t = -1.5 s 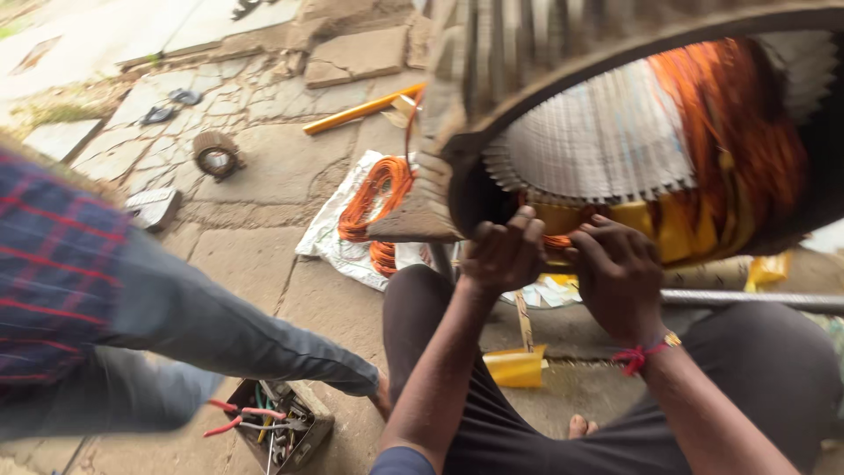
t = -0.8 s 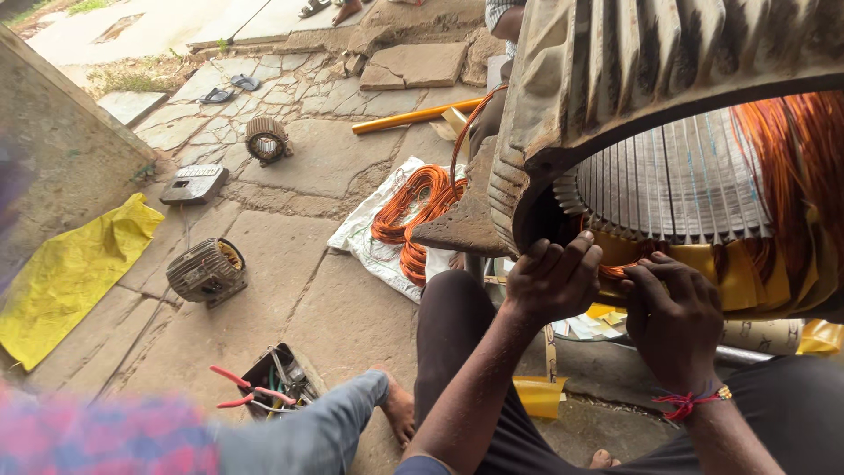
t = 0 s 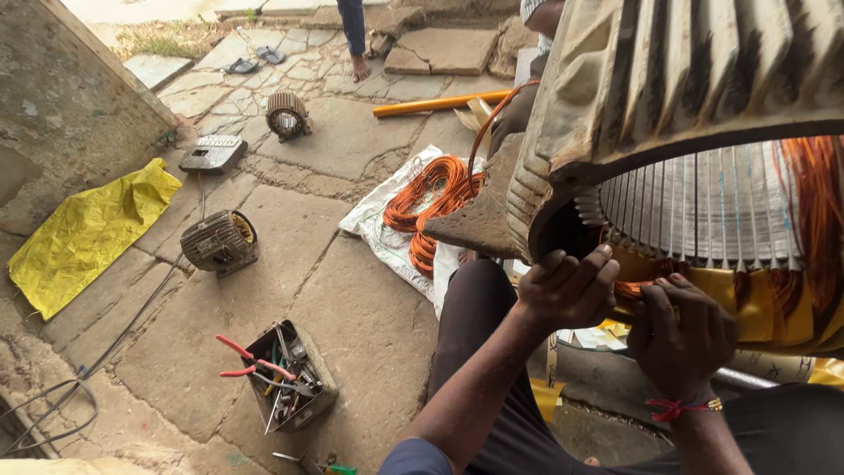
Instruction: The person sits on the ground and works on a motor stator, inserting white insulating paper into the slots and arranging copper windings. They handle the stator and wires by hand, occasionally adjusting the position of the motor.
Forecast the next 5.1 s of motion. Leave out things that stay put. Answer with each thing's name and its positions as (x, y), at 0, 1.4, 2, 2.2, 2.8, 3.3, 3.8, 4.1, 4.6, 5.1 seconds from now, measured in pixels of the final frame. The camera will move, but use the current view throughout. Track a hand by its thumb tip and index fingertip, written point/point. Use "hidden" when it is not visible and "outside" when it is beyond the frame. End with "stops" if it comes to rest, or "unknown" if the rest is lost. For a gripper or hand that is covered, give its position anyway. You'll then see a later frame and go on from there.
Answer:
copper wire coil: (633, 288) (631, 290) (640, 301) (631, 302) (645, 306) (643, 304) (631, 304) (636, 300) (633, 300) (623, 300)
left hand: (611, 281)/(607, 261) (606, 284)/(599, 264) (587, 272)/(586, 258) (614, 286)/(617, 276) (631, 295)/(624, 281) (630, 293)/(621, 279) (612, 292)/(616, 276) (613, 292)/(614, 274) (610, 292)/(610, 276) (605, 298)/(503, 261)
right hand: (644, 299)/(648, 286) (652, 309)/(654, 299) (659, 319)/(655, 302) (658, 322)/(665, 303) (667, 324)/(675, 311) (669, 324)/(674, 308) (647, 319)/(653, 305) (649, 311)/(653, 297) (646, 310)/(652, 299) (642, 315)/(645, 303)

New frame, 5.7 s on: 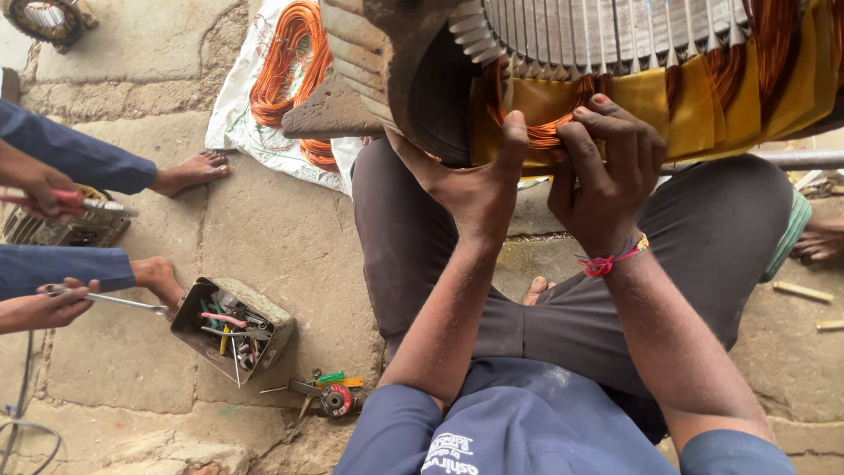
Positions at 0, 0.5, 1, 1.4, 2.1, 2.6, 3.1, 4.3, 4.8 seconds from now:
copper wire coil: (543, 133) (546, 133) (527, 113) (535, 111) (557, 119) (569, 129) (525, 113) (527, 125) (527, 128)
left hand: (515, 119)/(401, 94) (509, 122)/(397, 101) (503, 122)/(387, 114) (501, 121)/(386, 108) (506, 130)/(392, 117) (514, 123)/(478, 92) (515, 113)/(502, 91) (535, 154)/(523, 124) (532, 160)/(525, 133)
right hand: (561, 140)/(562, 127) (540, 138)/(535, 110) (495, 142)/(492, 126) (496, 140)/(493, 124) (513, 154)/(518, 129) (543, 175)/(561, 151) (561, 158)/(580, 147) (519, 151)/(526, 137) (522, 155)/(530, 138)

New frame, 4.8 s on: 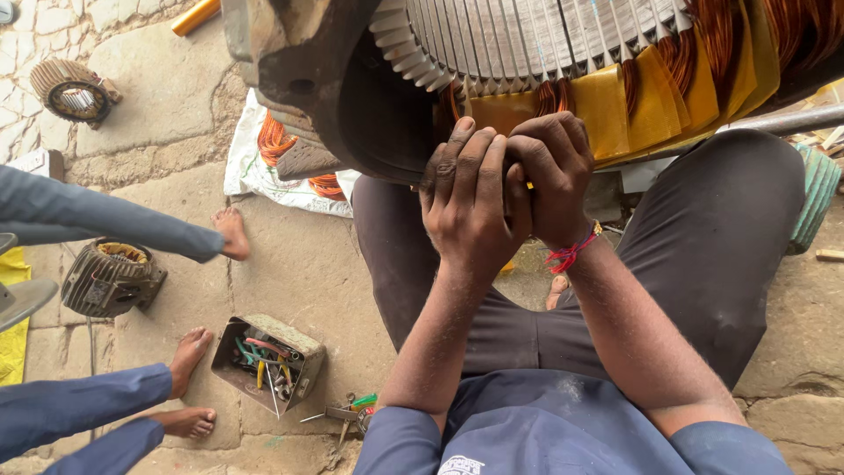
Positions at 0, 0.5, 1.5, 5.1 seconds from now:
right hand: (501, 160)/(508, 143) (501, 158)/(510, 142) (519, 161)/(520, 145) (342, 162)/(347, 146)

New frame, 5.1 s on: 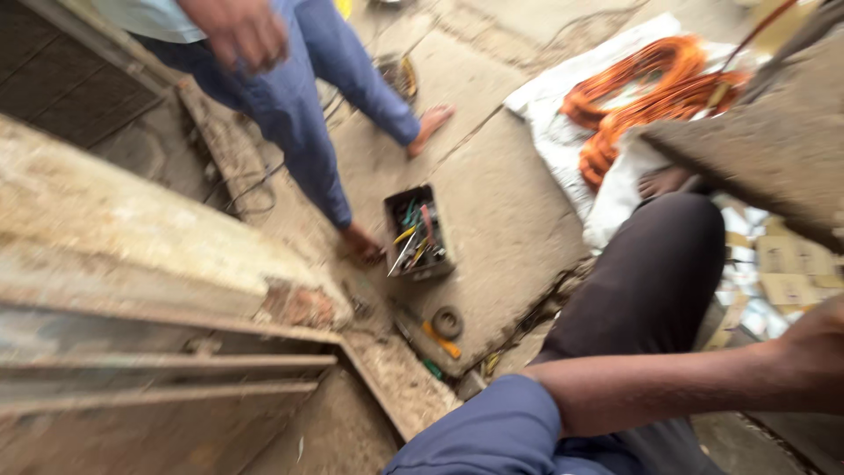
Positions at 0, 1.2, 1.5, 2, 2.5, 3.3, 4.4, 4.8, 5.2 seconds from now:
right hand: (776, 160)/(787, 154) outside outside outside outside outside outside outside outside

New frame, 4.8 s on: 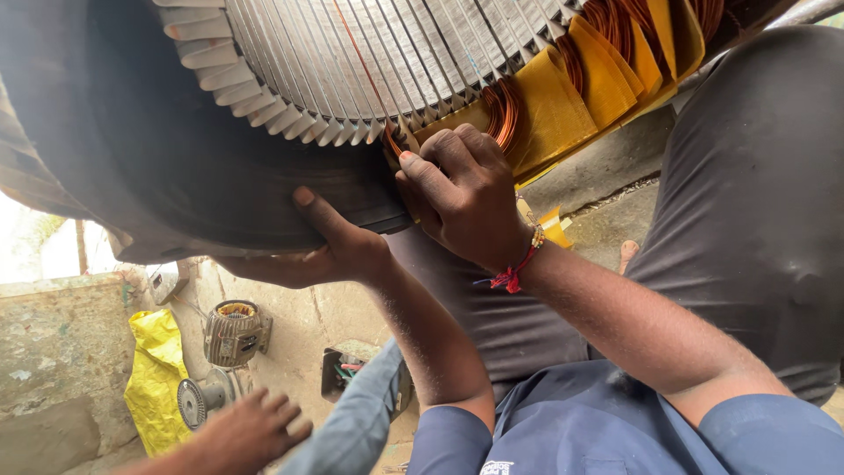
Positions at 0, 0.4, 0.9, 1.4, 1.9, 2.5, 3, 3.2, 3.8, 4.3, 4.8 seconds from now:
copper wire coil: (456, 152) (453, 153) (445, 153) (426, 158) (426, 146) (429, 155) (430, 153) (429, 146) (425, 166) (435, 167) (434, 155)
left hand: (297, 194)/(209, 241) (295, 192)/(211, 243) (298, 178)/(214, 222) (290, 175)/(197, 205) (285, 174)/(193, 210) (285, 177)/(192, 216) (290, 174)/(195, 214) (291, 169)/(205, 204) (275, 192)/(174, 215) (291, 180)/(200, 202) (291, 172)/(205, 196)
right hand: (402, 176)/(406, 158) (398, 174)/(402, 159) (387, 171)/(387, 156) (373, 172)/(372, 160) (371, 163)/(375, 154) (383, 169)/(385, 162) (383, 165)/(384, 157) (385, 169)/(385, 161) (376, 186)/(389, 179) (379, 179)/(390, 173) (381, 178)/(390, 171)

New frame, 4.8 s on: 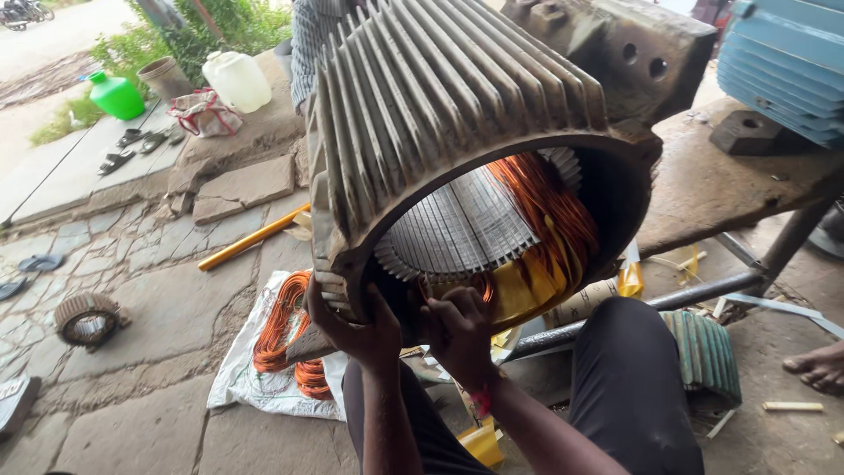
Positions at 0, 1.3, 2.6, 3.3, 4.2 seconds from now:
left hand: (369, 286)/(313, 283) (371, 281)/(310, 283) (364, 275)/(306, 285) (408, 310)/(411, 299) (417, 313)/(418, 300)
right hand: (425, 305)/(431, 302) (428, 299)/(435, 295) (427, 287)/(434, 286) (419, 263)/(433, 268) (421, 268)/(437, 279)

